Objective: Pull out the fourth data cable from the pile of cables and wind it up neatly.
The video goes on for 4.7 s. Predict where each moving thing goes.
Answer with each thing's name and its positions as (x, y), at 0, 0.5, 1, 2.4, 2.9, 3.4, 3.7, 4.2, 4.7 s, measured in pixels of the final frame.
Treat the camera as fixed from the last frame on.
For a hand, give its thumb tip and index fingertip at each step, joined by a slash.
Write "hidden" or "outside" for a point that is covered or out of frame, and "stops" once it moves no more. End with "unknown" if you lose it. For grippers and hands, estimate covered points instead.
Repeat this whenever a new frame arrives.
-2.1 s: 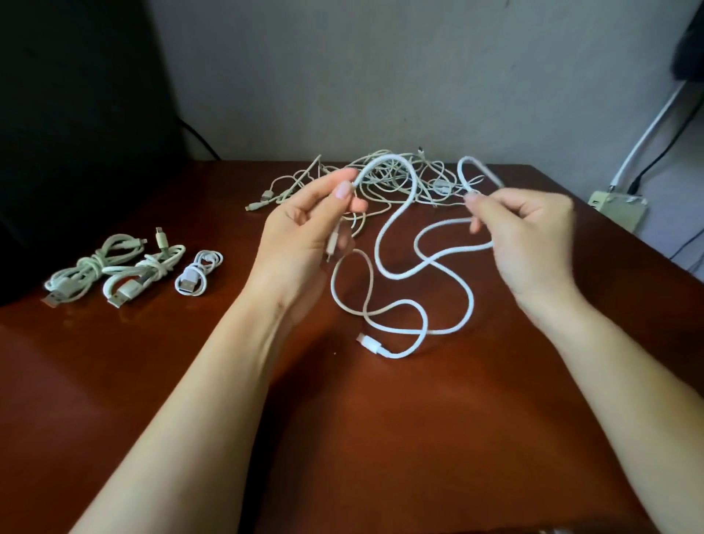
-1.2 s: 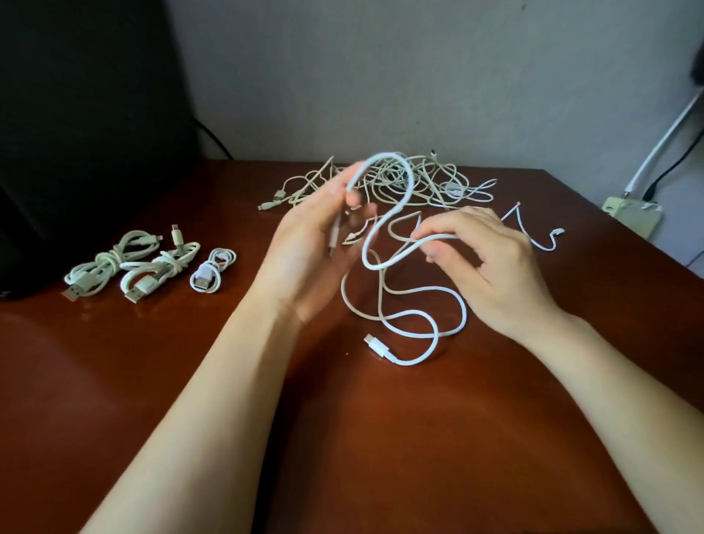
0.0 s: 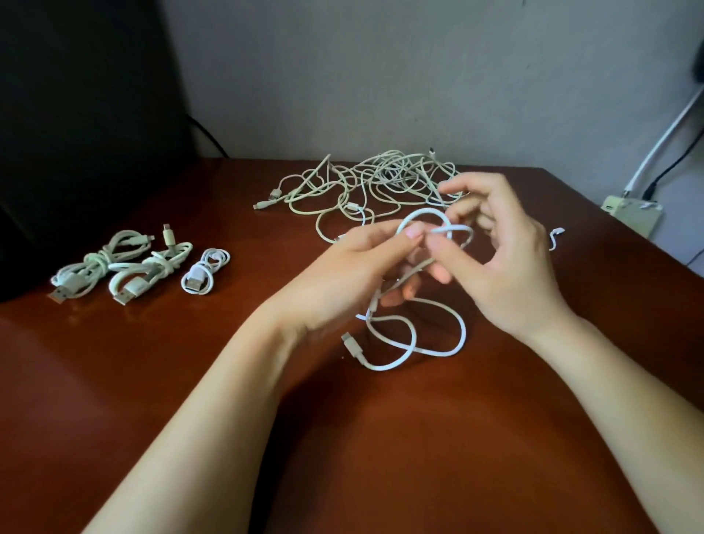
thick white data cable: (411, 270) (409, 261) (417, 273) (401, 256) (400, 254) (376, 253) (384, 251) (362, 250) (365, 253)
left hand: (424, 226)/(450, 244) (405, 219)/(435, 233) (418, 244)/(449, 248) (397, 219)/(431, 231) (417, 227)/(437, 234) (365, 202)/(384, 210) (382, 198)/(399, 201) (318, 185)/(329, 177) (341, 185)/(342, 194)
right hand: (429, 233)/(443, 191) (450, 203)/(424, 214) (452, 201)/(430, 209) (406, 246)/(418, 239) (406, 248)/(437, 235) (431, 229)/(432, 201) (432, 225)/(427, 212) (430, 220)/(411, 208) (442, 214)/(413, 209)

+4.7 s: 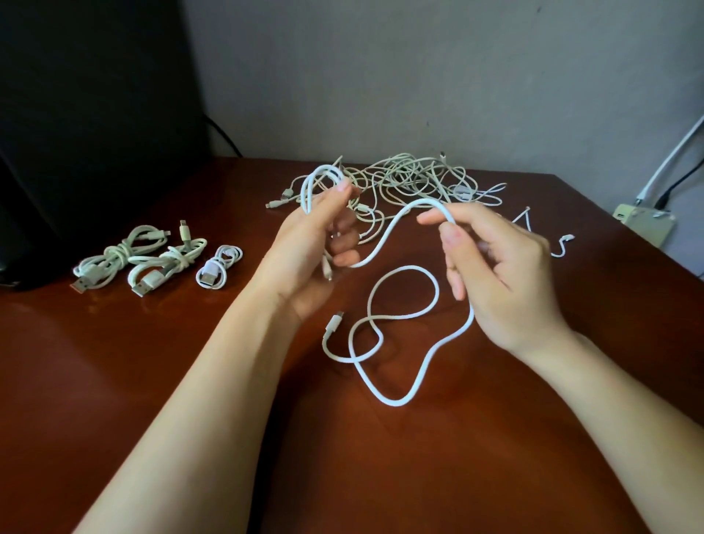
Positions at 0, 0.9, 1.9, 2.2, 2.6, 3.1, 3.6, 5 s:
thick white data cable: (376, 253) (384, 263) (407, 278) (406, 277) (406, 272) (409, 272) (371, 252) (345, 241)
left hand: (355, 187)/(356, 196) (385, 210)/(389, 218) (426, 242)/(448, 274) (427, 220)/(447, 265) (435, 265)/(457, 264) (434, 231)/(446, 259) (352, 192)/(395, 200) (324, 187)/(333, 191)
right hand: (453, 217)/(425, 212) (456, 216)/(427, 221) (458, 213)/(429, 222) (459, 211)/(432, 223) (450, 215)/(446, 211) (439, 214)/(447, 223) (393, 273)/(393, 235) (420, 244)/(419, 245)

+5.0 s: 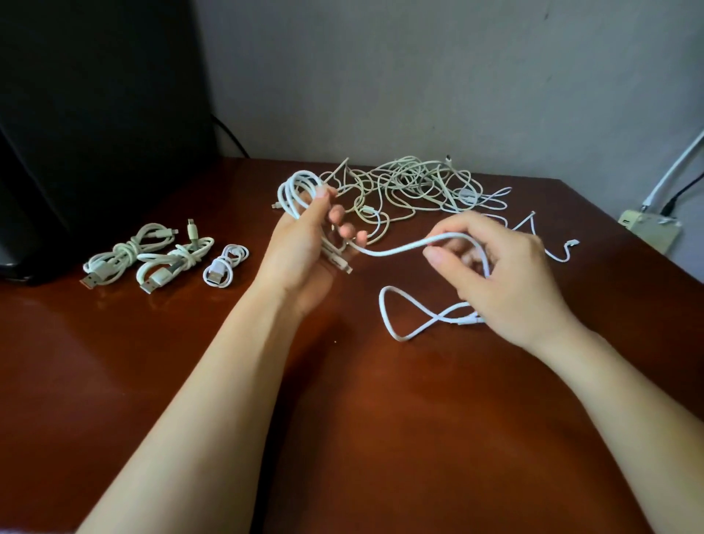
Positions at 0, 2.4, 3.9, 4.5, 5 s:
thick white data cable: (352, 242) (418, 263) (409, 249) (389, 233) (381, 238)
left hand: (331, 189)/(340, 192) (439, 293)/(477, 296) (445, 240)/(453, 291) (397, 199)/(430, 210) (403, 219)/(413, 230)
right hand: (426, 247)/(425, 247) (455, 219)/(433, 229) (435, 225)/(422, 223) (447, 221)/(441, 250) (412, 254)/(413, 278)

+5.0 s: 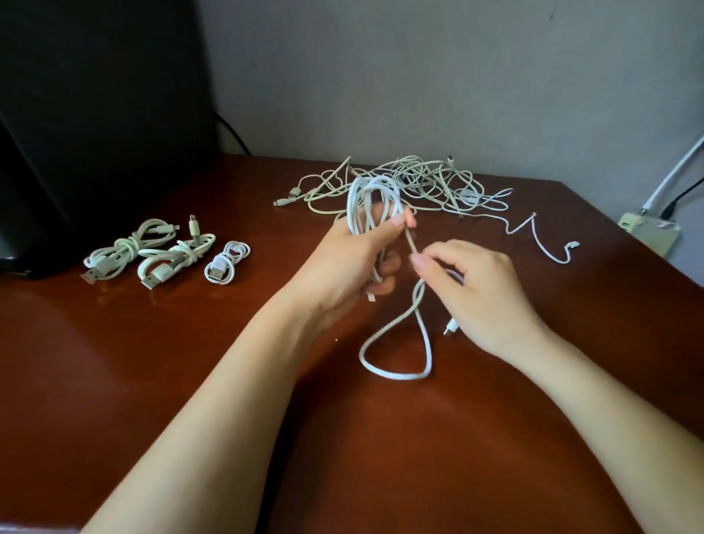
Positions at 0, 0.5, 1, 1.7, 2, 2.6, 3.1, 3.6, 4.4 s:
thick white data cable: (383, 237) (349, 232) (313, 231) (337, 241) (338, 245) (324, 247) (335, 230) (386, 247) (402, 264)
left hand: (406, 219)/(415, 229) (358, 203)/(366, 207) (282, 208)/(294, 212) (339, 208)/(354, 209) (338, 214)/(354, 214) (310, 215)/(316, 212) (343, 215)/(366, 213) (405, 197)/(441, 270) (424, 329)/(431, 292)
right hand: (414, 254)/(414, 277) (397, 278)/(395, 291) (485, 201)/(472, 220) (442, 277)/(395, 222) (411, 282)/(402, 266) (413, 309)/(419, 275) (434, 239)/(451, 255) (446, 228)/(456, 246) (442, 253)/(416, 233)

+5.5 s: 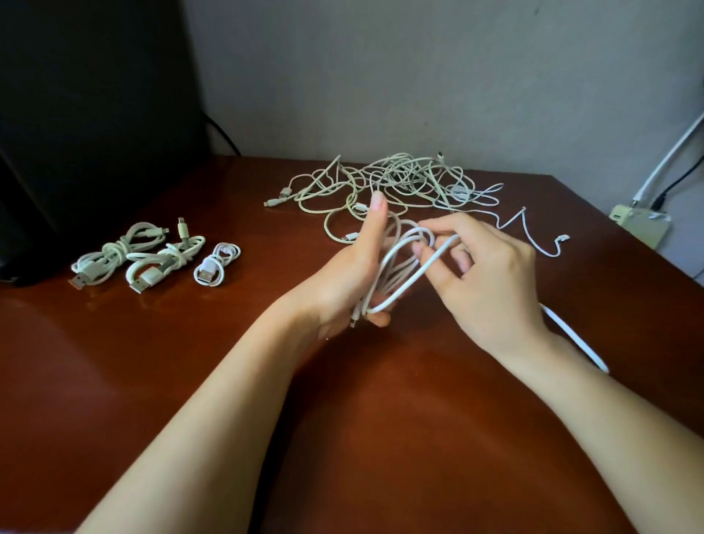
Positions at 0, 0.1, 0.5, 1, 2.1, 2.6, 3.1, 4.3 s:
thick white data cable: (398, 266) (399, 263) (397, 260) (395, 261) (398, 282) (392, 290) (423, 287) (431, 277)
right hand: (419, 247)/(422, 231) (420, 239)/(425, 225) (430, 231)/(429, 226) (432, 234)/(429, 231) (416, 250)/(413, 239) (428, 231)/(409, 235) (430, 217)/(438, 233) (406, 239)/(419, 258)

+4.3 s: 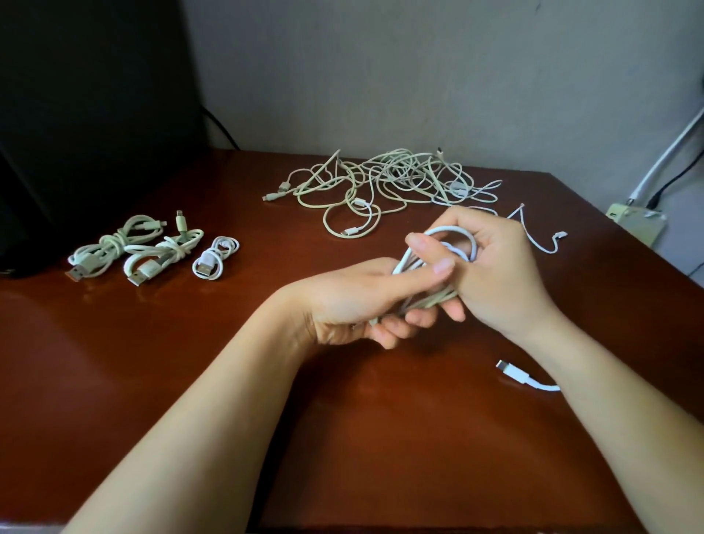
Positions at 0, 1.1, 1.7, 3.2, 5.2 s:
thick white data cable: (431, 271) (393, 243) (349, 222) (457, 224) (429, 280)
left hand: (458, 265)/(462, 322) (386, 193)/(414, 245) (362, 188)/(391, 223) (415, 251)/(384, 280) (411, 264)/(377, 290)
right hand: (406, 232)/(420, 252) (433, 224)/(422, 227) (404, 262)/(392, 249) (491, 169)/(468, 192) (416, 229)/(426, 265)

